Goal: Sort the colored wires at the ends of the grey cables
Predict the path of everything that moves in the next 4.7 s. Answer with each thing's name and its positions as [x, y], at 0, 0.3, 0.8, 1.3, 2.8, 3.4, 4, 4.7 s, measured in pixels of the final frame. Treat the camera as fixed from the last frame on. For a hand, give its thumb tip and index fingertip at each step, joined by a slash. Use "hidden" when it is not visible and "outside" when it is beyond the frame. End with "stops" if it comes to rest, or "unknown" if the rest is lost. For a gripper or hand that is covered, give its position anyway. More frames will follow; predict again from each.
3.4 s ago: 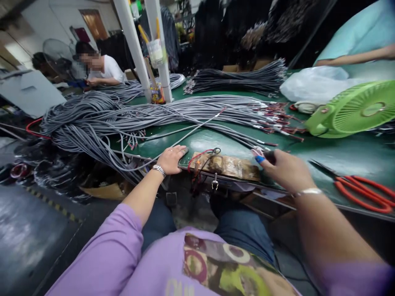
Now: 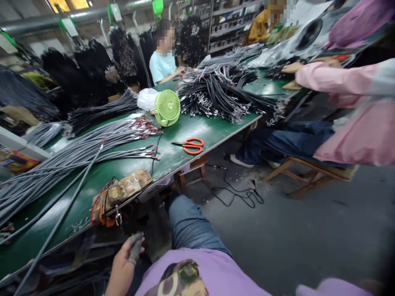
pink plastic clothespin: hidden hidden [168, 219] [158, 240] [139, 243] [128, 232] [117, 229] [116, 223]
grey cable with colored wire ends: [65, 214] [65, 214] [65, 214] [65, 214] [65, 214] [61, 202] [61, 204] [57, 208]
left hand: [139, 246]/[138, 237] [129, 234]/[132, 229] [96, 225]/[116, 219] [112, 214]/[124, 211] [111, 209]/[121, 206] [71, 210]/[65, 203] [78, 210]/[74, 203] [78, 211]/[75, 203]

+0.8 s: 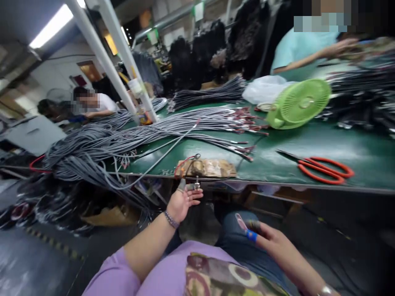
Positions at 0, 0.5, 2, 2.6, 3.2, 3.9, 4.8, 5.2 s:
pink plastic clothespin: [241, 223] [224, 231] [209, 217] [202, 201] [194, 193] [194, 188] [194, 187] [194, 185]
grey cable with colored wire ends: [162, 159] [162, 159] [162, 159] [167, 152] [165, 153] [163, 154] [155, 156] [155, 156]
left hand: [183, 180]/[197, 187] [194, 181]/[205, 185] [196, 177]/[205, 180] [169, 160]/[166, 154] [171, 163]/[169, 157] [171, 163]/[170, 158] [191, 203]/[196, 173] [198, 198]/[202, 172]
right hand: [245, 230]/[238, 225] [226, 240]/[222, 238] [214, 225]/[211, 222] [201, 205]/[203, 208] [191, 196]/[194, 197] [190, 190]/[195, 192] [190, 186]/[194, 189] [190, 184]/[193, 189]

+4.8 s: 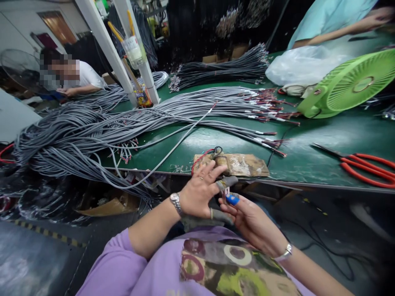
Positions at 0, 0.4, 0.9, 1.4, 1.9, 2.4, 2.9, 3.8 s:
grey cable with colored wire ends: [170, 154] [170, 154] [170, 154] [170, 154] [170, 154] [168, 158] [170, 257] outside
left hand: [225, 214]/[227, 176] [227, 204]/[231, 173] [227, 201]/[230, 175] [227, 201]/[229, 175] [229, 201]/[228, 171] [175, 165]/[170, 154] [184, 249]/[177, 239] [259, 269]/[245, 257]

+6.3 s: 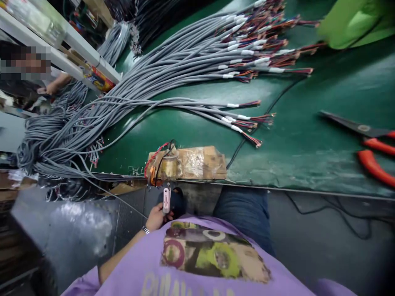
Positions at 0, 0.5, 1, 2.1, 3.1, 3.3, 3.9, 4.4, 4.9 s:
grey cable with colored wire ends: [139, 212] [153, 227] [142, 290] [129, 248] [140, 242] [139, 242] [136, 237] stops
left hand: [172, 208]/[170, 209] [184, 220]/[185, 221] [181, 289]/[184, 265] [159, 236]/[167, 234] [177, 230]/[181, 233] [175, 232]/[179, 235] [169, 232]/[176, 234] [167, 225]/[175, 227] [167, 227]/[176, 229]

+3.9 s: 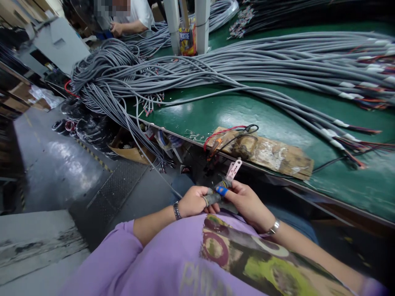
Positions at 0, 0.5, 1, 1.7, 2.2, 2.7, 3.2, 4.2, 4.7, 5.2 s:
grey cable with colored wire ends: [174, 191] [175, 191] [177, 192] [175, 191] [175, 189] [175, 183] [177, 182] [179, 189] stops
left hand: [228, 199]/[217, 207] [223, 193]/[216, 202] [226, 194]/[217, 203] [216, 187]/[211, 197] [217, 188]/[211, 200] [224, 192]/[220, 197] [231, 192]/[225, 195] [234, 198]/[225, 204] [234, 190]/[225, 196] [234, 194]/[225, 201]
right hand: [216, 190]/[219, 190] [218, 187]/[220, 190] [222, 187]/[222, 192] [218, 194]/[222, 196] [229, 192]/[230, 199] [236, 167]/[229, 175] [243, 161]/[224, 166] [244, 165]/[229, 171] [243, 162]/[227, 166] [251, 161]/[230, 170]

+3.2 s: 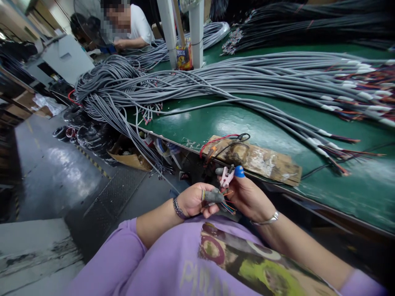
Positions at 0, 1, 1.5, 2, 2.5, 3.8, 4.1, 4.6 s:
grey cable with colored wire ends: [174, 188] [176, 195] stops
left hand: [224, 198]/[220, 201] [227, 203]/[220, 210] [226, 196]/[220, 202] [227, 200]/[220, 207] [226, 196]/[218, 205] [222, 196]/[217, 207] [222, 193]/[219, 203] [221, 195]/[218, 207]
right hand: [234, 168]/[219, 173] [236, 172]/[223, 178] [235, 169]/[221, 173] [242, 168]/[224, 177] [234, 173]/[227, 181] [235, 171]/[221, 176] [234, 171]/[224, 179] [238, 171]/[224, 179]

